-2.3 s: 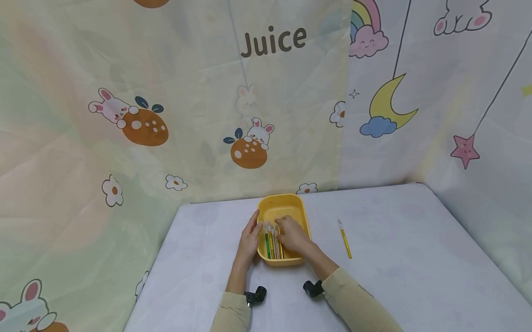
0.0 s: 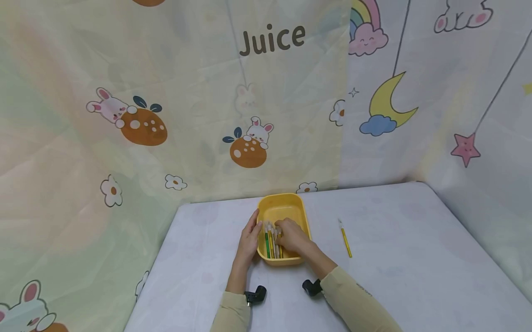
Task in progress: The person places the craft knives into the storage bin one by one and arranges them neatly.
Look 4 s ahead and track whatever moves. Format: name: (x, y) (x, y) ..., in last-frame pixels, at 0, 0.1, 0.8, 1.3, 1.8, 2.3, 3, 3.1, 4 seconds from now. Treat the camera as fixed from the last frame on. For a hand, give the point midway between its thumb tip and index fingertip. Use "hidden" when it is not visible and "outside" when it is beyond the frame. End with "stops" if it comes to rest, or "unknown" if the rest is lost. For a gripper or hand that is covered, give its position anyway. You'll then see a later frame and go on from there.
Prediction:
right hand: (276, 235) (276, 235) (276, 226) (277, 220) (281, 216) (294, 214) (306, 213) (307, 212) (316, 210)

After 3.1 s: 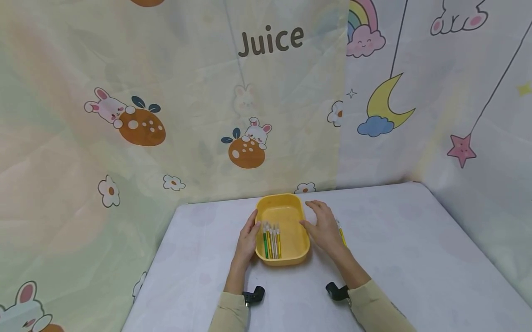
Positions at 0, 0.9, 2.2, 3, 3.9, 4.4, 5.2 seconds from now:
right hand: (305, 213) (314, 210) (329, 210) (331, 212) (335, 214) (338, 218) (337, 223)

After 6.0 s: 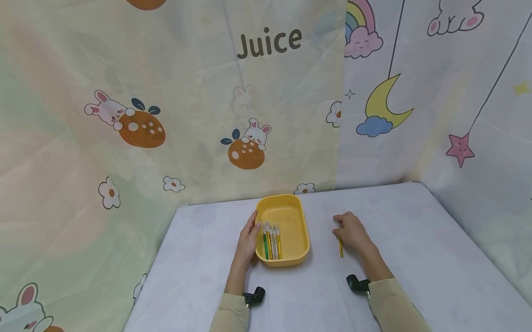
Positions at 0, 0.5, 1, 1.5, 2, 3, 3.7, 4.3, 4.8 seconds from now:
gold craft knife with clear cap: (340, 238) (340, 235) (338, 233) (337, 233) (337, 232) (335, 229) (320, 224) (314, 221) (310, 222)
right hand: (337, 226) (339, 221) (339, 218) (338, 218) (339, 217) (334, 216) (320, 211) (314, 209) (309, 210)

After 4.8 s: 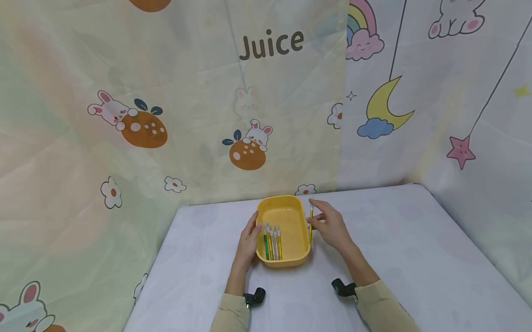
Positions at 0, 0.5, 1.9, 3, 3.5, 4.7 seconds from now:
gold craft knife with clear cap: (311, 223) (306, 223) (292, 225) (283, 225) (279, 228) (279, 231)
right hand: (310, 211) (305, 211) (291, 216) (280, 218) (277, 221) (277, 223)

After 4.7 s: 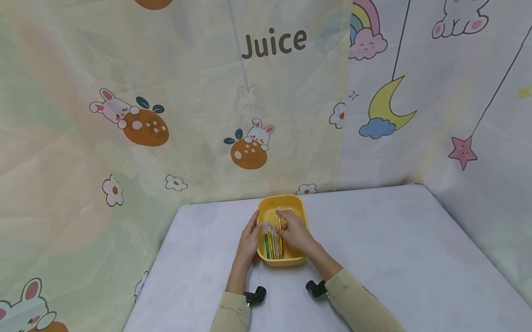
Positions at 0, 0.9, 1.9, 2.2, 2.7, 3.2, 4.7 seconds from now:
gold craft knife with clear cap: (280, 231) (281, 237) (283, 241) stops
right hand: (278, 223) (278, 225) (280, 231) stops

